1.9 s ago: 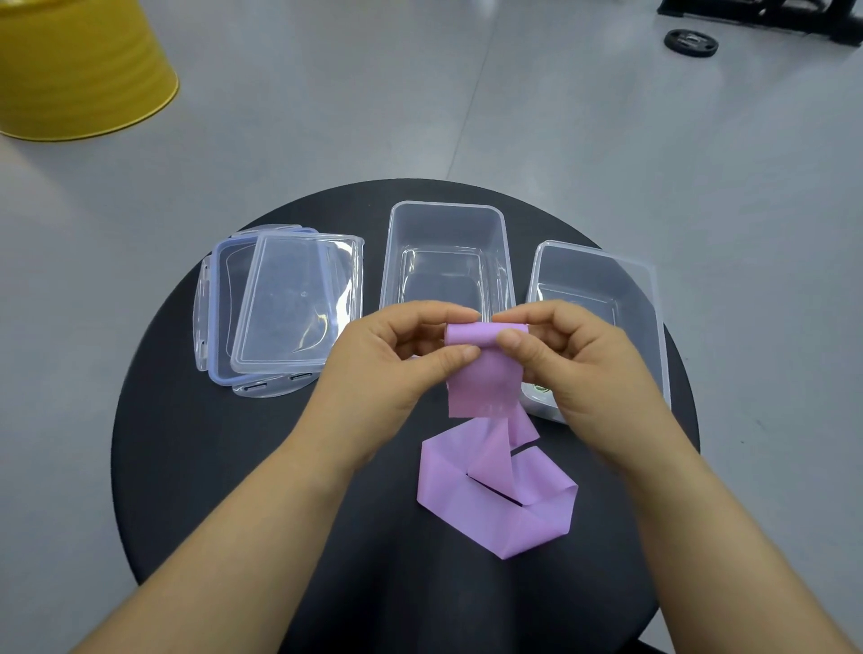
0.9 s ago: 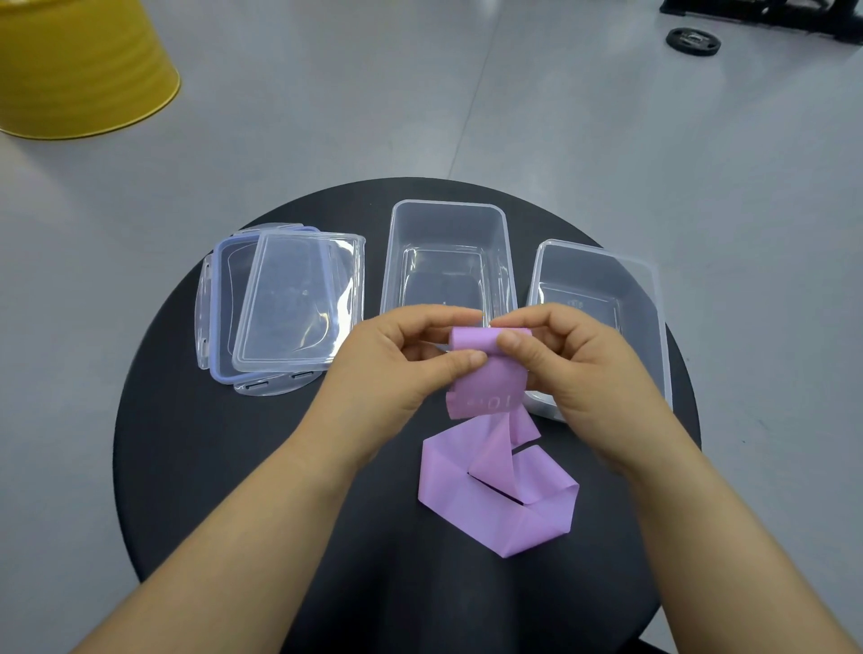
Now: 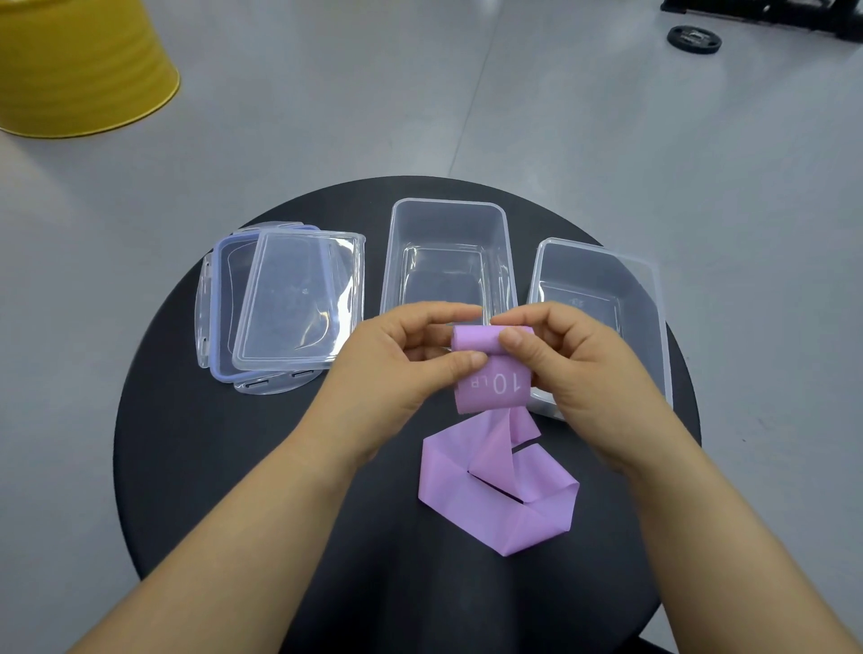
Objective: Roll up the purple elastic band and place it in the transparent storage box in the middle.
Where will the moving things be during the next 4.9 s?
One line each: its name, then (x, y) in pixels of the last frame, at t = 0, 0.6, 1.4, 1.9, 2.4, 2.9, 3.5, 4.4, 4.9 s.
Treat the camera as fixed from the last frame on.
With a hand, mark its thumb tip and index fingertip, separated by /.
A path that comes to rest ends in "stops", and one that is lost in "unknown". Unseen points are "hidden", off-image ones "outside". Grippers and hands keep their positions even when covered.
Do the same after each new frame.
purple elastic band: (492, 361) (482, 357) (456, 384) (472, 391) (477, 369) (476, 366) (467, 371) (471, 372) (477, 373)
left hand: (488, 357)/(488, 316) (477, 347)/(480, 307) (467, 364)/(482, 364) (494, 394)/(509, 394) (467, 373)/(484, 363) (459, 365)/(493, 356) (479, 361)/(495, 363) (474, 355)/(496, 361) (483, 354)/(509, 360)
right hand: (504, 337)/(488, 326) (497, 337)/(486, 323) (458, 454)/(440, 323) (461, 453)/(450, 349) (480, 430)/(467, 319) (474, 420)/(483, 287) (450, 430)/(462, 330) (464, 421)/(477, 342) (458, 416)/(470, 342)

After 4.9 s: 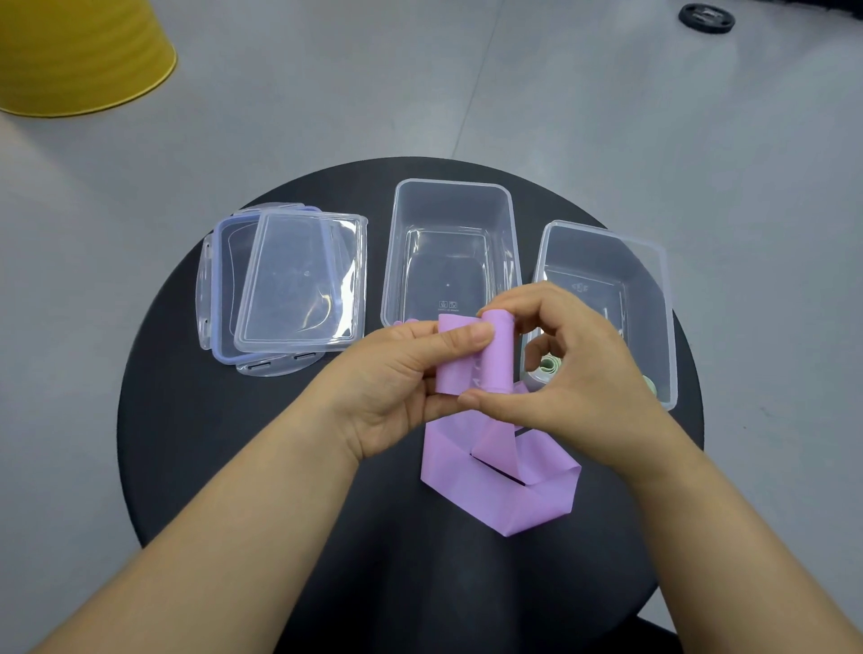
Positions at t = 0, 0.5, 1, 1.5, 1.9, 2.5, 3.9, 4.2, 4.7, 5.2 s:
left hand: (490, 334)/(516, 341) (481, 331)/(499, 338) (472, 323)/(494, 329) (492, 353)/(496, 343) (494, 350)/(501, 346) (489, 353)/(499, 350) (487, 350)/(508, 352) (503, 362)/(506, 357) (492, 360)/(507, 356) (487, 362)/(501, 332)
right hand: (464, 395)/(477, 322) (468, 390)/(482, 315) (470, 384)/(493, 294) (469, 405)/(475, 315) (464, 398)/(473, 315) (468, 396)/(478, 323) (471, 404)/(473, 311) (475, 402)/(477, 330) (472, 401)/(477, 330) (480, 360)/(482, 310)

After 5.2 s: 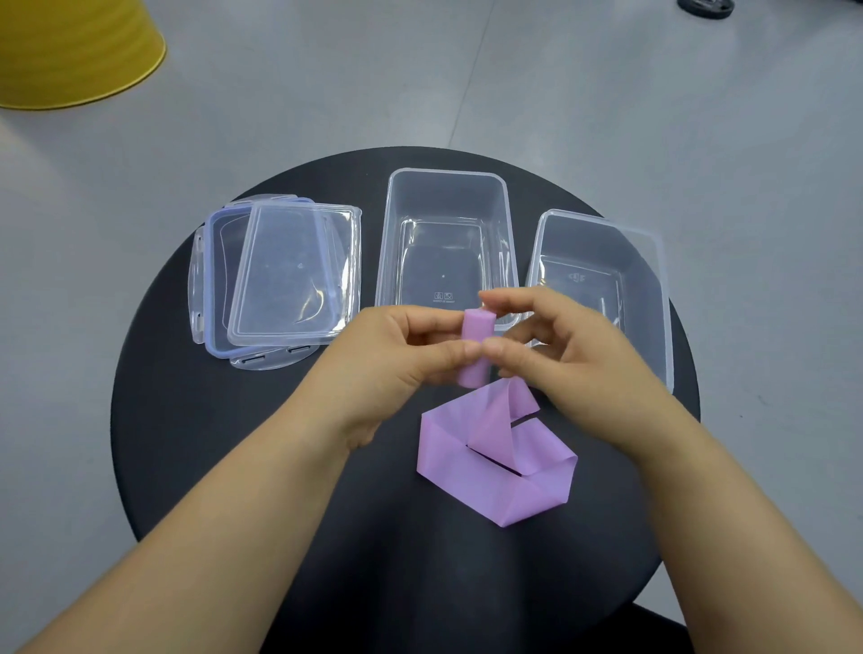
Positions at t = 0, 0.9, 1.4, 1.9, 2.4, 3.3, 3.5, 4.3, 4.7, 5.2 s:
purple elastic band: (476, 348) (481, 350) (450, 281) (430, 314) stops
left hand: (480, 352)/(494, 322) (488, 366)/(484, 348) (399, 309)/(396, 308) (392, 316)/(394, 314) (395, 314)/(395, 314) (393, 315)/(395, 317) (394, 315)/(394, 316) (391, 308)/(392, 307) (387, 305)/(390, 304) (427, 349)/(430, 358)
right hand: (473, 350)/(474, 299) (467, 358)/(477, 342) (456, 273)/(455, 271) (426, 316)/(424, 312) (426, 321)/(422, 318) (426, 325)/(433, 315) (426, 325)/(433, 316) (435, 310)/(438, 304) (438, 297)/(444, 289) (467, 367)/(469, 369)

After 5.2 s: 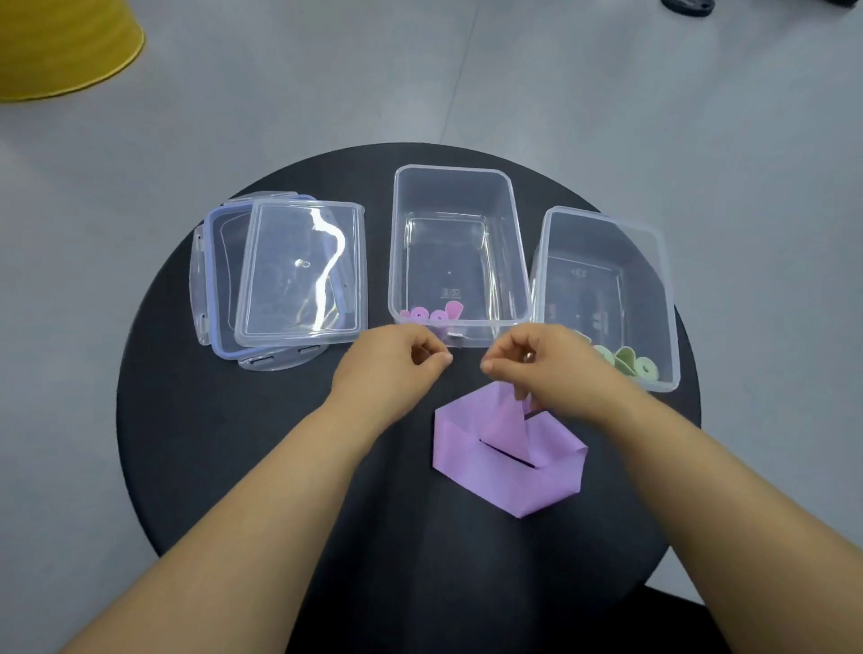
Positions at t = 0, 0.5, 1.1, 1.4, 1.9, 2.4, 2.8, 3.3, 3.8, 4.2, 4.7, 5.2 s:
purple elastic band: (508, 452) (503, 457) (478, 429) (464, 403) (466, 401) (480, 437) (475, 406) (508, 413) (465, 379) (486, 360) (458, 335) (426, 427)
left hand: (444, 350)/(447, 358) (462, 463)/(459, 416) (366, 388)/(388, 394) (345, 352)/(365, 349) (343, 326)/(354, 324) (370, 447)/(366, 426) (367, 324)/(381, 327) (506, 392)/(501, 353) (395, 267)/(383, 286) (329, 256)/(347, 261) (307, 272)/(323, 278) (396, 288)/(398, 313)
right hand: (484, 366)/(487, 369) (503, 448)/(542, 464) (550, 425)/(539, 403) (575, 422)/(564, 413) (591, 364)/(572, 368) (582, 425)/(574, 393) (583, 356)/(595, 360) (549, 345)/(546, 333) (528, 470)/(524, 447) (655, 384)/(594, 363) (608, 356)/(612, 335) (549, 465)/(542, 433)

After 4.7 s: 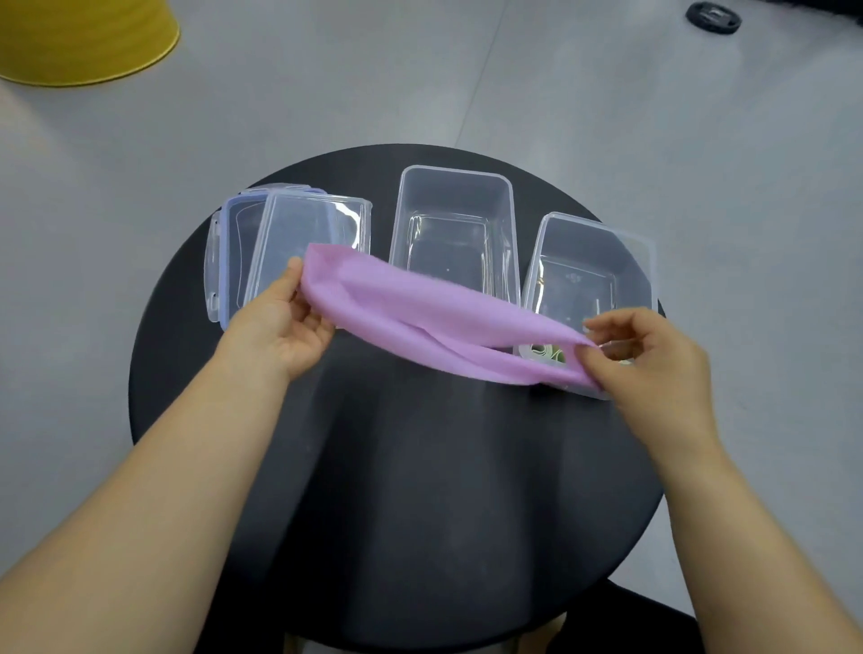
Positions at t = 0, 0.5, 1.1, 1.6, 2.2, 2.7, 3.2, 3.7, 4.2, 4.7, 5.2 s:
purple elastic band: (445, 324) (405, 401) (442, 421) (457, 390) (466, 403) outside (456, 467) (470, 407) (461, 403) (452, 401) (450, 399)
left hand: (309, 257)/(324, 262) (385, 272)/(385, 295) (488, 345)/(471, 341) (509, 375)/(494, 315) (471, 331)/(487, 327) (699, 623)/(706, 630) (462, 362)/(470, 364) (475, 311)/(487, 305) (459, 314)/(486, 310) (478, 316)/(482, 310) (478, 312)/(484, 306)
right hand: (582, 350)/(585, 329) (518, 446)/(516, 418) (465, 373)/(462, 372) (493, 337)/(501, 293) (501, 338)/(510, 305) unknown

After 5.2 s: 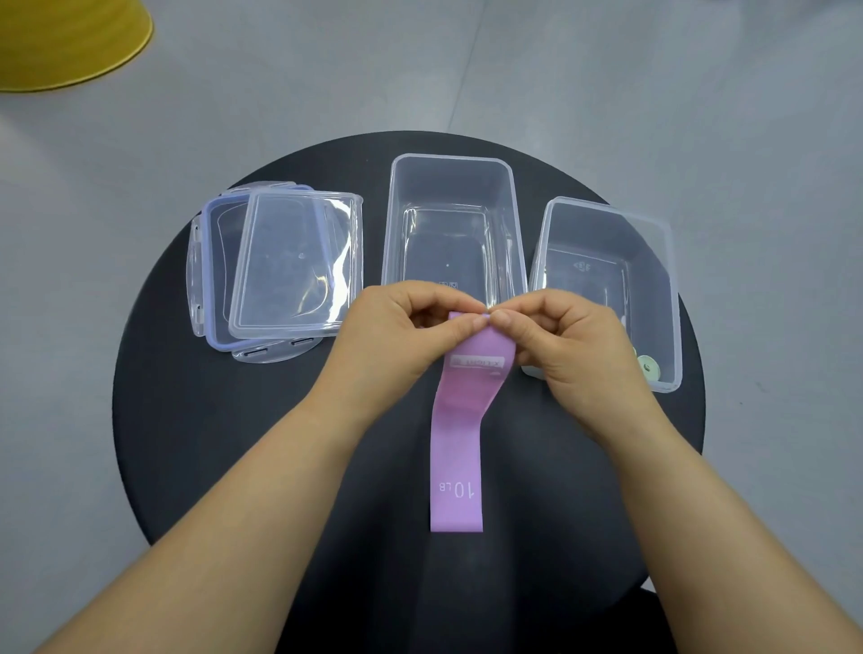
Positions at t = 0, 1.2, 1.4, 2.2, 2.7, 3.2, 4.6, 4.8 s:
purple elastic band: (458, 418) (456, 416) (461, 416) (458, 413) (469, 412) (462, 406) (465, 389) (462, 379)
right hand: (487, 314)/(486, 318) (492, 319)/(483, 303) (487, 319)/(480, 313) (487, 326)/(489, 309) (496, 319)/(491, 313) (491, 316)/(487, 319) (499, 315)/(492, 311) (503, 324)/(498, 309)

